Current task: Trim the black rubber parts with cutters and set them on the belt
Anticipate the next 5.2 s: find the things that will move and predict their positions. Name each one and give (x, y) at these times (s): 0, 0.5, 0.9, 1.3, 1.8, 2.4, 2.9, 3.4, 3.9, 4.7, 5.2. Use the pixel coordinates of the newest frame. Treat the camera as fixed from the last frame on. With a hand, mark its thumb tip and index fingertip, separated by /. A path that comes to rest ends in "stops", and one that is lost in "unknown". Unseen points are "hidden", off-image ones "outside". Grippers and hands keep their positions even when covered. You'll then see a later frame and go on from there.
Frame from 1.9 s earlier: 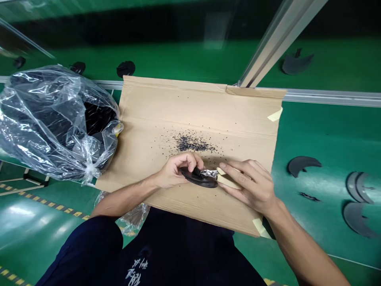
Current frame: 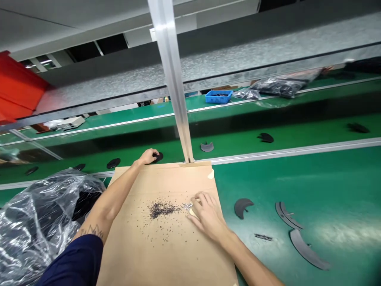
cream-handled cutters: (191, 209) (192, 210) (186, 203) (173, 200) stops
black oval rubber assembly: (157, 157) (148, 155) stops
black crescent rubber part: (207, 148) (206, 150) (160, 152) (179, 225) (179, 218) (179, 210) (178, 220) (178, 223) (176, 222) (176, 222) (172, 225)
black rounded rubber plate: hidden hidden hidden hidden (89, 187) (161, 205) (163, 216) (161, 217) (163, 215) (165, 217) (161, 223)
left hand: (164, 152)/(162, 152) (203, 142)/(203, 142) (163, 153)/(160, 150) (151, 220)/(155, 215) (88, 179)/(88, 178) (162, 199)/(165, 193) (164, 213)/(161, 211) (163, 216)/(164, 206) (163, 213)/(162, 205) (165, 216)/(166, 207) (168, 226)/(167, 205)
right hand: (189, 213)/(190, 202) (188, 218)/(191, 205) (191, 205)/(189, 190) (172, 221)/(171, 215) unknown

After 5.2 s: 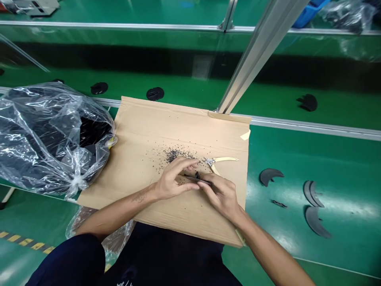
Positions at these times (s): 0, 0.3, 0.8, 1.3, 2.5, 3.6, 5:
cream-handled cutters: (217, 164) (217, 164) (217, 164) (215, 164) (209, 179) (210, 180) (229, 163)
black crescent rubber part: (198, 180) (197, 185) (198, 189) (186, 173) (185, 175) (192, 176) (185, 126)
black rounded rubber plate: (190, 178) (190, 183) (190, 187) (182, 172) (182, 174) (187, 172) (181, 123)
left hand: (199, 184)/(203, 165) (200, 188)/(206, 177) (200, 190)/(204, 184) (195, 174)/(197, 165) (196, 178)/(199, 169) (190, 174)/(180, 167) (183, 121)/(180, 118)
right hand: (199, 182)/(196, 179) (202, 185)/(195, 182) (199, 188)/(194, 190) (216, 169)/(215, 154) (207, 180)/(203, 168) (204, 180)/(204, 164) (223, 163)/(224, 157)

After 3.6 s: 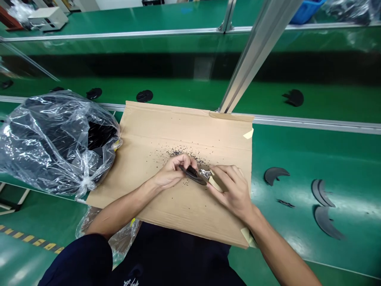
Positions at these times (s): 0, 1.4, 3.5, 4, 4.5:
cream-handled cutters: (213, 180) (231, 162) stops
black crescent rubber part: (194, 176) (189, 125) (155, 101) stops
black rounded rubber plate: (190, 172) (183, 123) (154, 100) stops
black crescent rubber part: (294, 98) (294, 98) hidden (212, 153) (203, 164)
black rounded rubber plate: hidden hidden (115, 135) (137, 148) (183, 166)
left hand: (192, 174)/(183, 167) (184, 123)/(182, 120) (115, 139)/(116, 140) (132, 144)/(141, 136) (198, 167)/(198, 166)
right hand: (207, 179)/(206, 164) (226, 163)/(227, 156) unknown

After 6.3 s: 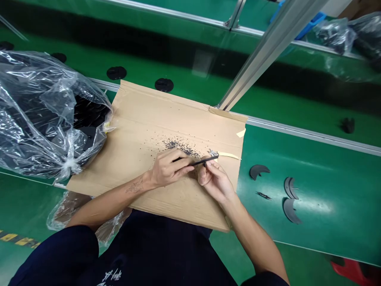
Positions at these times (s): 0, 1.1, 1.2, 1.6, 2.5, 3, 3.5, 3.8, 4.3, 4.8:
black crescent rubber part: (204, 160) (201, 161) (202, 162) (205, 178) (200, 172) (198, 169) (194, 171) (193, 171) (194, 167) (190, 176)
black rounded rubber plate: (179, 160) (174, 165) (175, 166) (176, 166) (178, 165) (175, 150) (186, 165) (186, 163) (184, 164) (181, 173)
left hand: (194, 167)/(192, 162) (190, 164)/(188, 163) (190, 165)/(189, 162) (186, 170)/(198, 172) (193, 164)/(187, 169) (180, 146)/(183, 138) (193, 166)/(198, 155) (193, 165)/(202, 156) (193, 170)/(198, 157) (194, 179)/(198, 171)
right hand: (204, 160)/(207, 164) (201, 164)/(195, 176) (202, 163)/(198, 173) (209, 164)/(207, 163) (220, 155)/(204, 164) (204, 161)/(200, 160) (194, 168)/(195, 168) (192, 169)/(192, 169) (195, 169)/(191, 166) (193, 177)/(188, 173)

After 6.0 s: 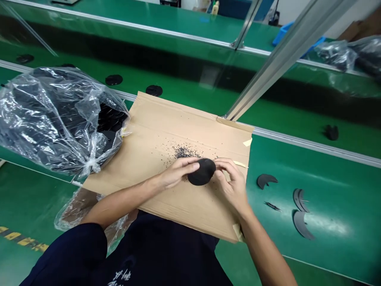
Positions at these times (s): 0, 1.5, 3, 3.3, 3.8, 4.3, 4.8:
cream-handled cutters: (237, 164) (216, 174) (220, 175) (217, 177) (216, 176) (216, 177) (227, 163)
black crescent rubber part: (202, 172) (194, 170) (198, 177) (197, 177) (199, 178) (199, 178) (193, 171)
black rounded rubber plate: (197, 169) (189, 168) (192, 173) (192, 172) (194, 174) (194, 174) (189, 168)
left hand: (199, 160)/(207, 161) (199, 173)/(204, 165) (197, 175)/(199, 169) (196, 171)/(204, 165) (198, 171)/(206, 167) (197, 172)/(207, 167) (199, 170)/(201, 166)
right hand: (215, 169)/(212, 166) (213, 180)/(215, 163) (214, 180)/(219, 162) (213, 182)/(217, 164) (213, 180)/(216, 163) (214, 179)/(217, 164) (222, 170)/(228, 154)

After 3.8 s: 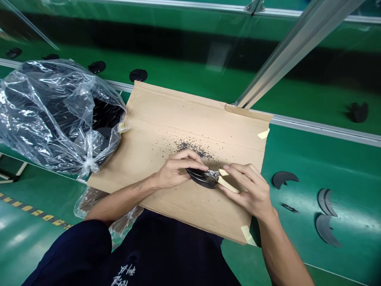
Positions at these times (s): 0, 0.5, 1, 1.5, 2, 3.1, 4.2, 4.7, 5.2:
cream-handled cutters: (223, 178) (223, 179) (236, 162) (235, 161) (236, 160) (244, 165) stops
black crescent rubber part: (202, 178) (203, 179) (196, 171) (196, 170) (194, 157) (211, 92) (202, 86) stops
black rounded rubber plate: (197, 173) (197, 174) (192, 167) (192, 166) (189, 154) (208, 90) (201, 86) stops
black crescent rubber part: (358, 112) (358, 112) (358, 112) (358, 112) (358, 112) (358, 112) (358, 112) (314, 126) (268, 141)
left hand: (200, 172)/(210, 167) (200, 173)/(211, 168) (202, 171)/(203, 166) (202, 171)/(203, 165) (200, 163)/(195, 154) (221, 80)/(222, 82) (158, 176)/(170, 173) (128, 161)/(139, 161) (117, 106)/(121, 108)
right hand: (220, 180)/(223, 163) (221, 179)/(223, 164) (231, 168)/(238, 151) (230, 165)/(238, 149) (228, 165)/(237, 152) (239, 165)/(241, 160) (331, 131)/(331, 123) unknown

